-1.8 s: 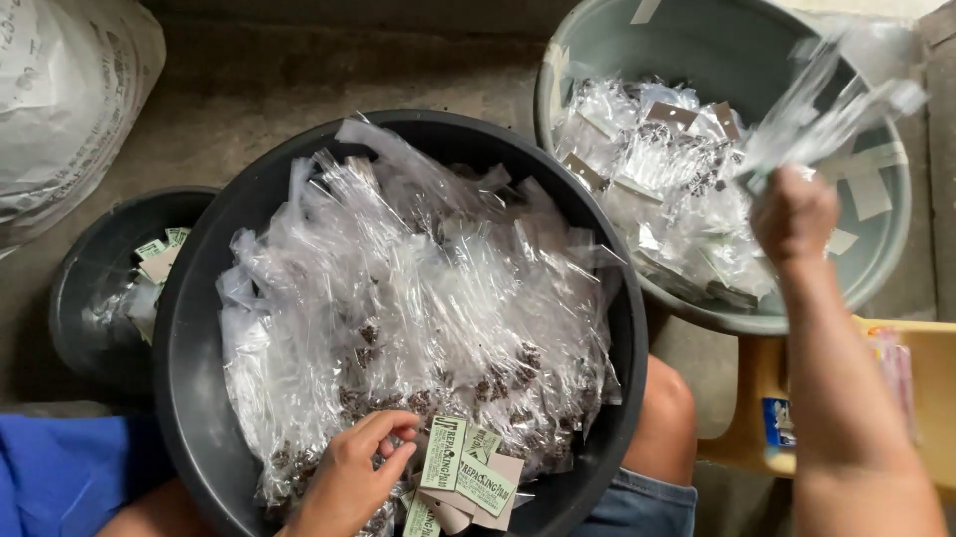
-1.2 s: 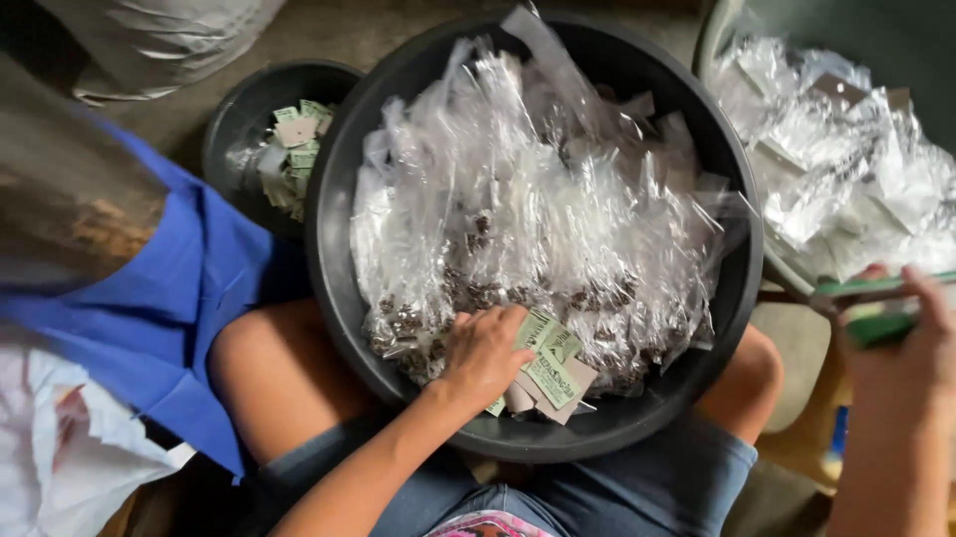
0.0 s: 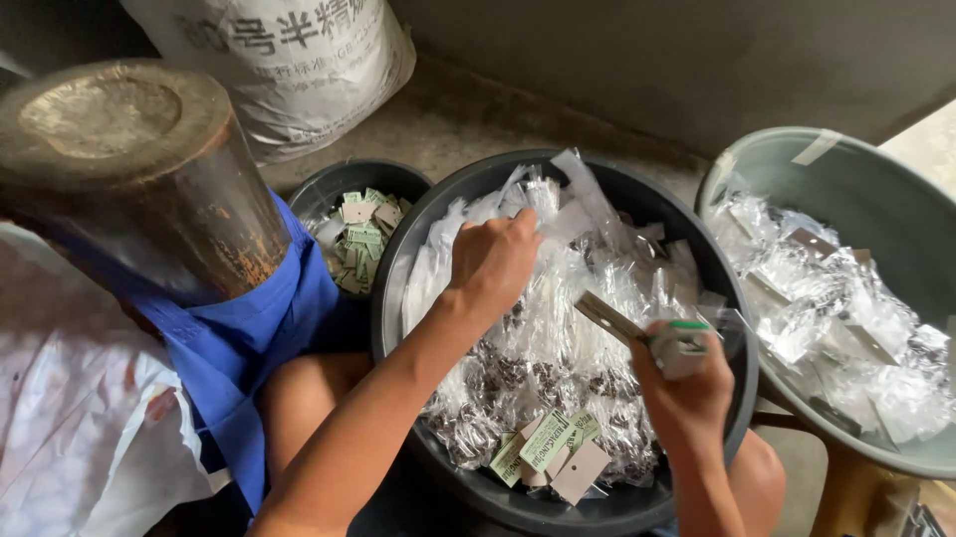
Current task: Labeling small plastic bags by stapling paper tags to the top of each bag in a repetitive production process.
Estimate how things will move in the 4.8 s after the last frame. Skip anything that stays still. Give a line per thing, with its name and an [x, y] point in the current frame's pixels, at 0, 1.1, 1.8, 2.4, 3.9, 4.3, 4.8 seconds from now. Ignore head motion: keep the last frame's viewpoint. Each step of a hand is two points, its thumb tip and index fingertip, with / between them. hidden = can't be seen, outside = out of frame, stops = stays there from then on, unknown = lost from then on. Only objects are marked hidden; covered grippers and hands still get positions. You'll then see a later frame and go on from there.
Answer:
green and white stapler: [675, 343] [717, 320] [637, 297] [658, 319] [654, 302] [734, 319] [759, 338]
clear plastic bags with paper tag: [609, 316] [595, 338] [584, 345] [575, 327] [588, 304] [622, 333] [601, 328]
left hand: [536, 242]/[527, 246] [605, 341]/[614, 303] [604, 363]/[590, 345] [580, 299]/[563, 282] [569, 345]/[548, 335] [616, 313]/[635, 311] [586, 323]/[578, 300]
right hand: [637, 346]/[657, 333] [721, 296]/[717, 280] [634, 269]/[626, 293] [614, 323]/[632, 313] [616, 293]/[650, 288] [653, 311]/[690, 308] [706, 298]/[719, 304]

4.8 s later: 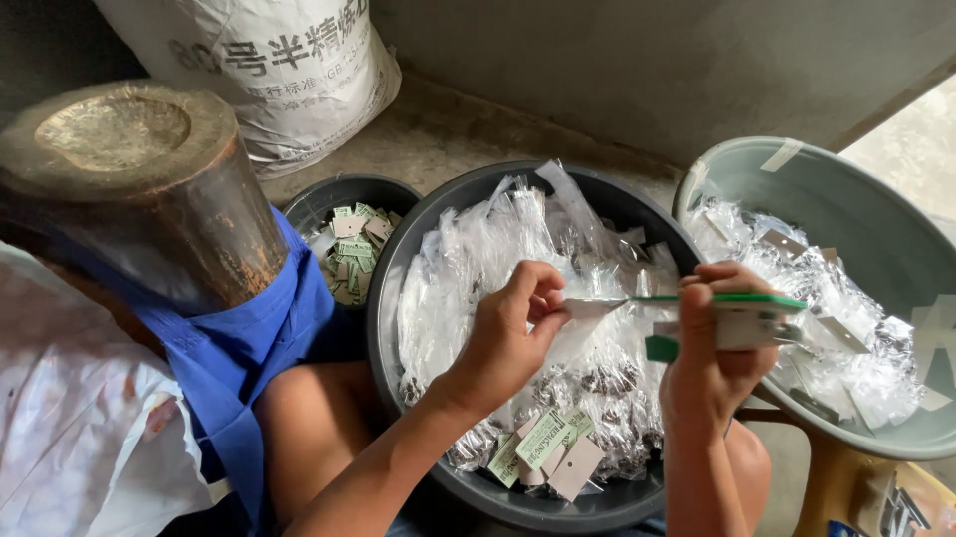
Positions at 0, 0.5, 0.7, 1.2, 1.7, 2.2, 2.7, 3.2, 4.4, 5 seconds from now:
green and white stapler: [732, 319] [623, 294] [655, 344] [737, 361] [736, 371] [737, 373] [660, 323] [692, 322] [628, 279] [648, 282]
clear plastic bags with paper tag: [589, 321] [575, 364] [600, 387] [595, 357] [651, 349] [650, 347] [585, 309] [599, 307] [574, 336] [575, 331]
left hand: [574, 317]/[566, 295] [589, 353]/[581, 342] [602, 383]/[604, 379] [582, 346]/[583, 342] [447, 289]/[445, 309] [491, 265]/[481, 271] [587, 250]/[579, 255] [632, 316]/[626, 252] [590, 327]/[585, 311] [570, 328]/[565, 320]
right hand: [683, 285]/[695, 291] [604, 265]/[607, 301] [648, 319]/[639, 341] [706, 343]/[699, 341] [698, 357]/[720, 362] [698, 357]/[719, 359] [612, 314]/[633, 310] [617, 316]/[660, 311] [622, 239]/[625, 276] [633, 253]/[636, 279]

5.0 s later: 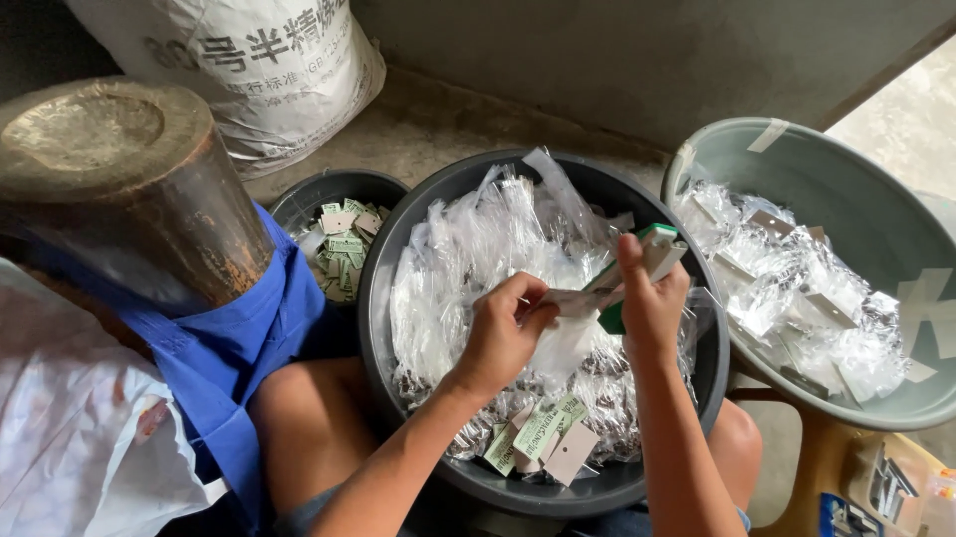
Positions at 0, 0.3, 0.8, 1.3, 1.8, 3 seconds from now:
green and white stapler: [639, 268] [621, 271] [628, 285] [591, 296] [636, 324] [646, 319]
clear plastic bags with paper tag: [568, 321] [578, 334] [574, 337] [561, 335] [573, 315] [566, 299]
left hand: [562, 317]/[557, 309] [583, 332]/[574, 323] [570, 336]/[555, 324] [562, 343]/[559, 330] [562, 316]/[563, 301] [551, 297]/[560, 258]
right hand: [623, 241]/[627, 267] [609, 238]/[612, 272] [628, 250]/[618, 274] [587, 264]/[589, 288] [595, 324]/[609, 311] [600, 333]/[618, 324]

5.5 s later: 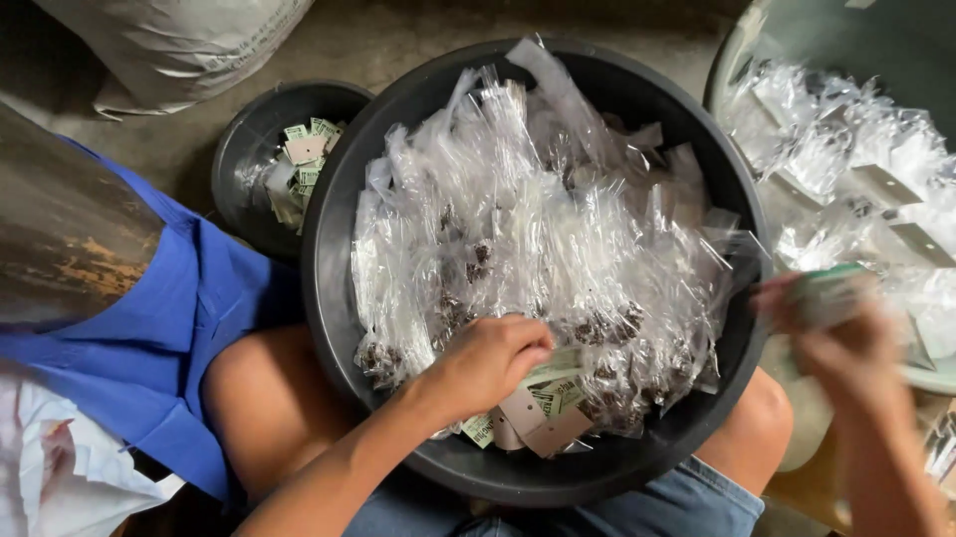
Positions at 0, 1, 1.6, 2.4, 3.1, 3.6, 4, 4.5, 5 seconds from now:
green and white stapler: [825, 295] [781, 295] [783, 330] [822, 281] [724, 240] [760, 223] [801, 293] [698, 278] [756, 307]
clear plastic bags with paper tag: [553, 365] [692, 248] [650, 293] [621, 296] [625, 264] [659, 219] [697, 265] [614, 265] [647, 290]
left hand: [545, 358]/[548, 364] [628, 178]/[620, 179] [684, 338]/[678, 219] [612, 296]/[618, 284] [631, 259]/[636, 248] [648, 216]/[661, 195] [501, 235]/[504, 261] [563, 265]/[551, 269] [601, 295]/[636, 299]
right hand: [782, 304]/[789, 281] [707, 282]/[741, 282] [669, 310]/[722, 303] [830, 241]/[813, 223] [763, 204]/[731, 214] [701, 212]/[732, 219] [750, 272]/[778, 281] [640, 265]/[667, 263] [648, 279]/[698, 288]

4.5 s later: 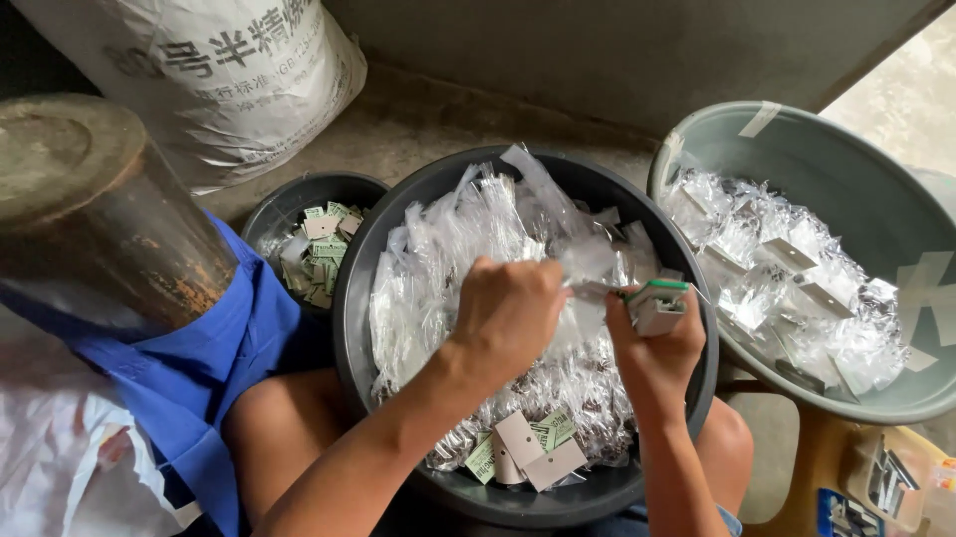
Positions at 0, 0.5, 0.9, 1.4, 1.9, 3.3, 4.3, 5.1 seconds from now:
green and white stapler: [654, 306] [690, 307] [686, 303] [617, 278] [756, 287] [683, 302] [655, 252] [629, 273]
clear plastic bags with paper tag: [592, 298] [617, 297] [569, 308] [570, 333] [660, 265] [598, 286] [589, 319] [563, 317]
left hand: [553, 299]/[544, 302] [586, 300]/[609, 295] [557, 306]/[566, 281] [574, 335]/[569, 324] [631, 247]/[631, 246] [618, 296]/[592, 247] [598, 309]/[602, 293] [564, 315]/[552, 304]
right hand: [611, 299]/[631, 295] [617, 293]/[652, 298] [650, 281]/[667, 276] [603, 257]/[604, 279] [711, 281]/[735, 282] [616, 291]/[649, 295] [658, 223]/[647, 249] [633, 241]/[622, 270]

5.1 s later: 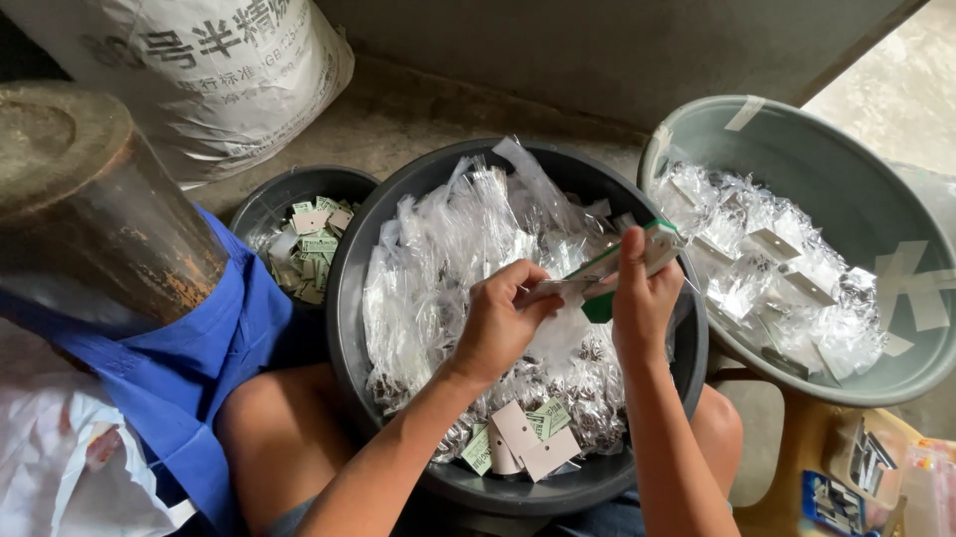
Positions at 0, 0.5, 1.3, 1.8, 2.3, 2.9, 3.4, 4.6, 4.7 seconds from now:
green and white stapler: [627, 265] [652, 253] [619, 304] [585, 331] [603, 304] [598, 329] outside [709, 357] [690, 369]
clear plastic bags with paper tag: [562, 310] [567, 297] [560, 300] [545, 297] [525, 315] [555, 331] [841, 227] hidden hidden
left hand: [563, 308]/[551, 297] [570, 303]/[553, 285] [552, 311]/[549, 271] [575, 327]/[520, 255] [526, 307]/[526, 253] [570, 349]/[579, 332] [487, 377]/[497, 362] [444, 379]/[451, 363] [490, 411]/[490, 388]
right hand: [631, 234]/[620, 262] [671, 217]/[635, 238] [578, 312]/[595, 298] [559, 321]/[575, 312] [573, 315]/[588, 303] [586, 344]/[594, 309] outside unknown

